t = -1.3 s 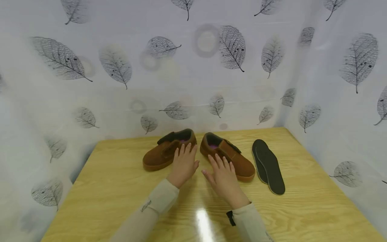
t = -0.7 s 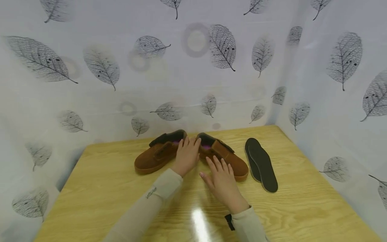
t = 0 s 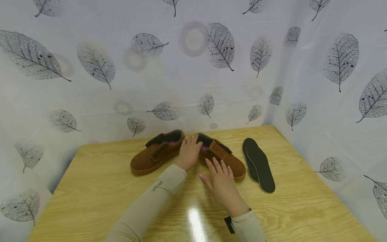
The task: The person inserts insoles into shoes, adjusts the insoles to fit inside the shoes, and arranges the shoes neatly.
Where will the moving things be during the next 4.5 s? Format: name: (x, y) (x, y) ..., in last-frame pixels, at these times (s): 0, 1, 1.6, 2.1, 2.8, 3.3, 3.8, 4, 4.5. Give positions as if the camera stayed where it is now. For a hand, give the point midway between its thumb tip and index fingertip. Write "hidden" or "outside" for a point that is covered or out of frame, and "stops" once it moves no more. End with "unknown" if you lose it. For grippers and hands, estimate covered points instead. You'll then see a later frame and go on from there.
brown suede shoe: (220, 155) (219, 156) (215, 156) (212, 157) (207, 159) (203, 162) (201, 164) (200, 165) (200, 169)
left hand: (199, 147) (197, 149) (193, 156) (191, 163) (187, 167) (187, 172) (189, 176) (192, 179) (196, 182)

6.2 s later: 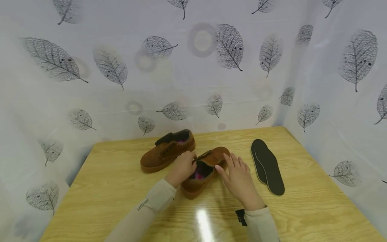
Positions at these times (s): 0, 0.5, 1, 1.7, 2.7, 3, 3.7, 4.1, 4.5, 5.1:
brown suede shoe: (205, 171) (199, 174) (192, 177) (186, 181) (181, 186) (182, 186) (182, 185) (185, 185) stops
left hand: (196, 162) (188, 167) (180, 173) (173, 177) (167, 182) (167, 182) (169, 182) (172, 178) (183, 169) (220, 162)

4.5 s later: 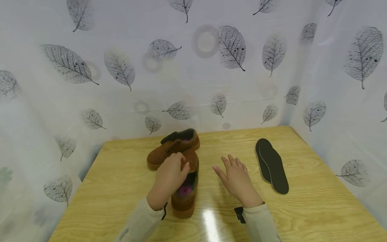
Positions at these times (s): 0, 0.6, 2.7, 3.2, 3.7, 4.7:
black insole: (273, 165) (273, 165) hidden hidden hidden (248, 156)
left hand: (186, 165) (221, 159) unknown

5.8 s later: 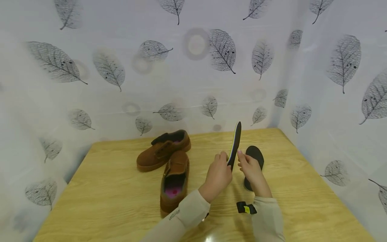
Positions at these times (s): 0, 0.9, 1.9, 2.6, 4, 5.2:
black insole: (233, 153) (227, 160) (208, 169) (194, 193) (181, 203) (173, 194)
left hand: (229, 164) (218, 178) (188, 173) (174, 173) (170, 168) (169, 167)
right hand: (240, 153) (223, 157) (208, 164) (191, 184) (177, 194) (172, 185)

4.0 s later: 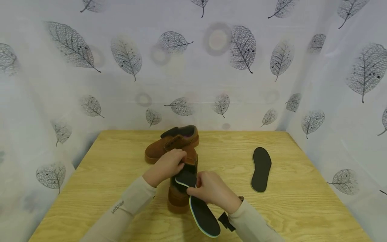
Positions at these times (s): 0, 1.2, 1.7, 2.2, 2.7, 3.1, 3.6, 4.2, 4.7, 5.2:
black insole: (197, 200) (187, 190) (185, 189) (185, 187) (184, 185) (183, 183) (182, 180) (181, 174) stops
right hand: (193, 191) (186, 181) (184, 175) (181, 181) (182, 203) (183, 201) (183, 193) (181, 184) (178, 181) (175, 176)

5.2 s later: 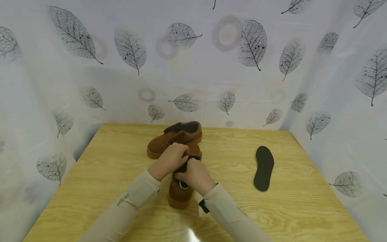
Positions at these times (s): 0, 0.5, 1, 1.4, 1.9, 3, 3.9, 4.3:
right hand: (180, 174) (179, 170) (178, 171) (178, 174) (183, 179) (185, 175) (195, 167) (197, 162)

